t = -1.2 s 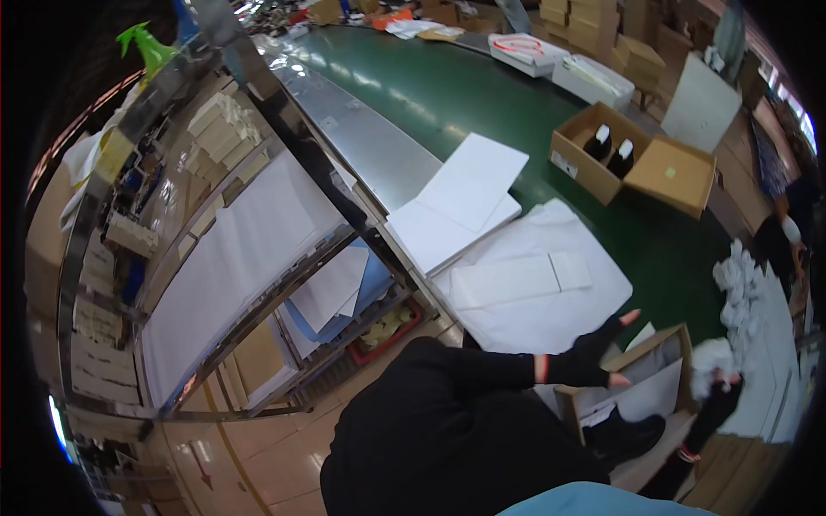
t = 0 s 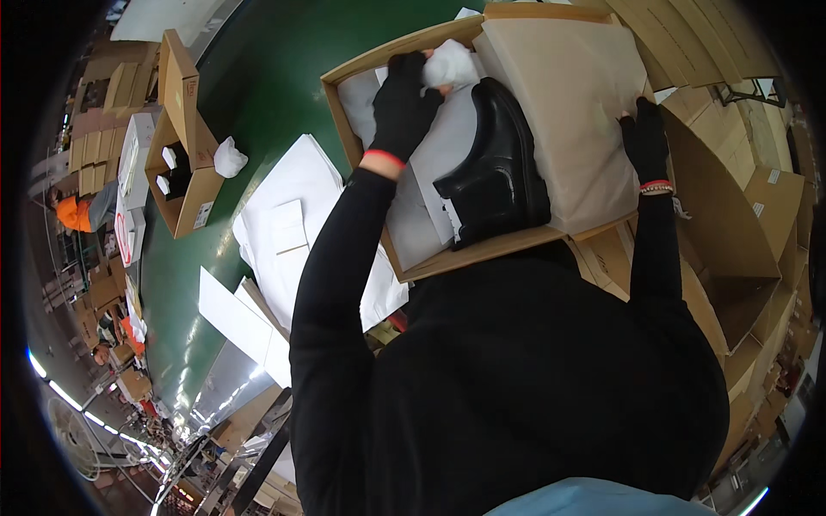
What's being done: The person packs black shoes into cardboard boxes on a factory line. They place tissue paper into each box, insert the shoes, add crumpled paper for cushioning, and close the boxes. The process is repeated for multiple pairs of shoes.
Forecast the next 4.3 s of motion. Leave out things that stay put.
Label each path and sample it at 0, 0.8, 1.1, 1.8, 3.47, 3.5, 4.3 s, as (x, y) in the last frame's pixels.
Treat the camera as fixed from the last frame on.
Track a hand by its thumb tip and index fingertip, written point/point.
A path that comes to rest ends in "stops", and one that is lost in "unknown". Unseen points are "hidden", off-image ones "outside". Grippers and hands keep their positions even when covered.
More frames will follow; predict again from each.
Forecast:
crumpled white paper wad: (449, 64) (470, 65) hidden hidden hidden hidden hidden
translucent tissue paper sheet: (568, 123) (613, 134) (427, 179) (442, 171) (428, 182) (428, 182) hidden
left hand: (448, 89)/(430, 56) (388, 217)/(372, 193) (404, 252)/(336, 231) (437, 267)/(417, 256) (400, 242)/(366, 203) stops
right hand: (619, 111)/(638, 94) (585, 102)/(617, 49) (415, 165)/(381, 81) (380, 154)/(355, 88) (634, 185)/(637, 115) (632, 188)/(634, 114) (493, 124)/(477, 94)

